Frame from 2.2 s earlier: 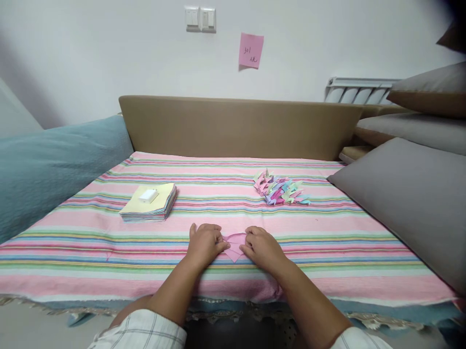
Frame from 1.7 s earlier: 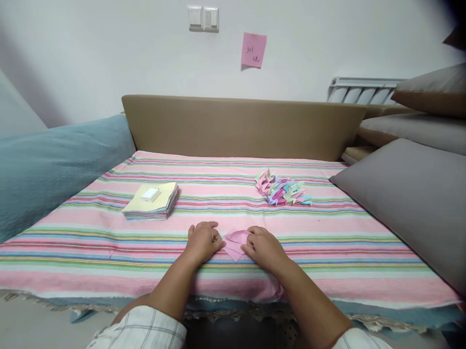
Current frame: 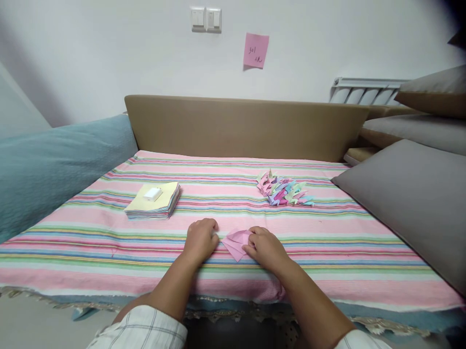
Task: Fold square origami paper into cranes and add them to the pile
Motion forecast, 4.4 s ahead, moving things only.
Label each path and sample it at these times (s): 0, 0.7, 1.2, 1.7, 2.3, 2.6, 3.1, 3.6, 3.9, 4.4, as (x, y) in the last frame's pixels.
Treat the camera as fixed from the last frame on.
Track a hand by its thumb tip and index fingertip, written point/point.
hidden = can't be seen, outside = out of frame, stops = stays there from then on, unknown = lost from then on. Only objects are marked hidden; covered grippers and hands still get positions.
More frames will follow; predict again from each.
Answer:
pink origami paper: (237, 244) (239, 239) (240, 239) stops
left hand: (214, 237)/(218, 233) (238, 266)/(247, 260) (238, 268)/(246, 261) (238, 269)/(250, 253) (241, 270)/(252, 251) (243, 270)/(253, 250) (242, 270)/(253, 252) (242, 270)/(253, 251) (242, 269)/(253, 251) (239, 265)/(246, 254)
right hand: (245, 247)/(249, 248) (251, 245)/(252, 247) (256, 244)/(255, 248) (255, 246)/(254, 250) (265, 248)/(262, 249) (259, 246)/(262, 249) (262, 248)/(262, 246) (275, 242)/(265, 241) (260, 244)/(254, 245) (256, 251)/(244, 255)

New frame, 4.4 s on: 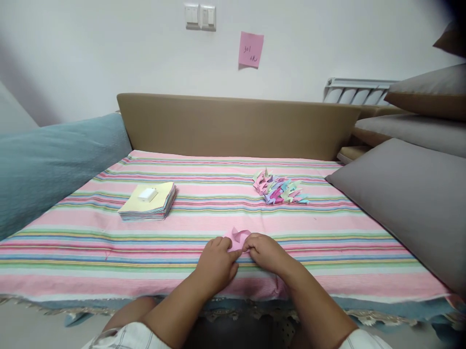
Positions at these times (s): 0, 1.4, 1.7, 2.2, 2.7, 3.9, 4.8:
left hand: (236, 264)/(242, 253) (239, 265)/(243, 259) (241, 260)/(244, 254) (240, 252)/(240, 250) (232, 248)/(235, 250) (228, 246)/(232, 248) (232, 247)/(227, 253)
right hand: (252, 250)/(241, 254) (255, 241)/(247, 245) (255, 231)/(253, 231) (252, 242)/(249, 230) (252, 240)/(245, 236) (244, 251)/(239, 248) (237, 244)/(241, 252)

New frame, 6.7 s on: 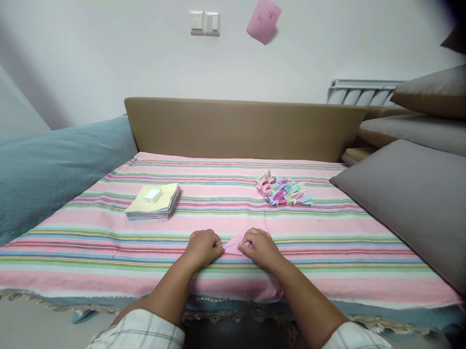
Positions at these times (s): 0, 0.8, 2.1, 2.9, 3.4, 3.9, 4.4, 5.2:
pink origami paper: (234, 245) (233, 246) (247, 249) stops
left hand: (220, 248)/(217, 255) (213, 251)/(218, 247) (233, 261)/(243, 257) (236, 262)/(246, 256) stops
right hand: (240, 247)/(243, 248) (240, 247)/(243, 248) (249, 244)/(249, 243) (263, 241)/(254, 243) (256, 242)/(257, 244) (254, 241)/(257, 244) (253, 245)/(257, 241) (250, 241)/(242, 241)

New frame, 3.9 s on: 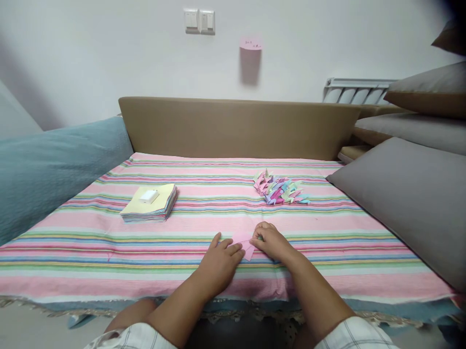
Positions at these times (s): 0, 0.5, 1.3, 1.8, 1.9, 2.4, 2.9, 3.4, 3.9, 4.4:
pink origami paper: (247, 247) (246, 247) (244, 250) (239, 249) (238, 247) (234, 246) (233, 245) (238, 247) (240, 248) (239, 241)
left hand: (237, 259)/(246, 254) (237, 259)/(247, 255) (235, 262)/(247, 253) (230, 271)/(240, 255) (228, 275)/(237, 255) (226, 283)/(233, 259) (215, 272)/(216, 270) (227, 255)/(230, 256) (222, 245)/(225, 247) (224, 235)/(225, 237)
right hand: (251, 240)/(255, 243) (251, 245)/(255, 240) (248, 241)/(239, 241) (245, 244)/(239, 245) (245, 244)/(239, 245) (241, 253)/(239, 247) (241, 253)/(239, 247) (254, 258)/(239, 248) (251, 260)/(240, 240) (248, 235)/(244, 231)

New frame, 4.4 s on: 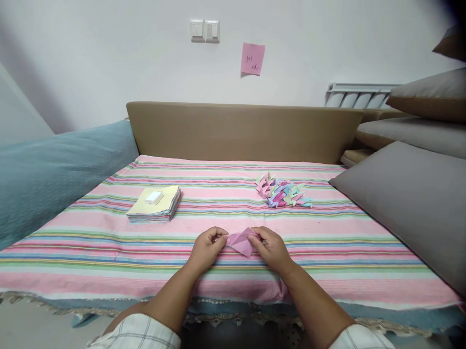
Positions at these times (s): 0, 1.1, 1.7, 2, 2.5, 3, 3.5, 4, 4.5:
pink origami paper: (242, 242) (243, 250) (243, 250) (243, 250) (237, 246) (237, 246) (236, 246) (244, 252) (239, 248)
left hand: (227, 237)/(228, 238) (245, 283)/(246, 246) (246, 282)/(245, 247) (247, 283)/(245, 248) (219, 242)/(223, 239) (222, 242)/(224, 244) (208, 240)/(212, 244) (250, 283)/(246, 246) (239, 276)/(234, 245)
right hand: (251, 237)/(246, 232) (246, 243)/(238, 240) stops

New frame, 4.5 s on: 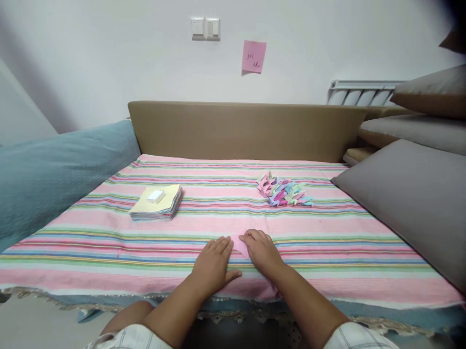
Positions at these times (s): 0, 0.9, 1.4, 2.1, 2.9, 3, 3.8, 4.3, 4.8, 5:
left hand: (240, 274)/(235, 243) (236, 280)/(239, 251) (244, 277)/(243, 246) (246, 276)/(241, 242) (227, 257)/(222, 238) (231, 257)/(229, 237) (244, 282)/(244, 250) (245, 282)/(245, 250) unknown
right hand: (247, 244)/(238, 238) (247, 244)/(238, 238) (246, 244)/(238, 237) (246, 244)/(238, 238) (247, 244)/(238, 238) (247, 244)/(238, 238) (247, 244)/(238, 236) (257, 242)/(255, 241) (267, 241)/(256, 239) (265, 244)/(255, 244)

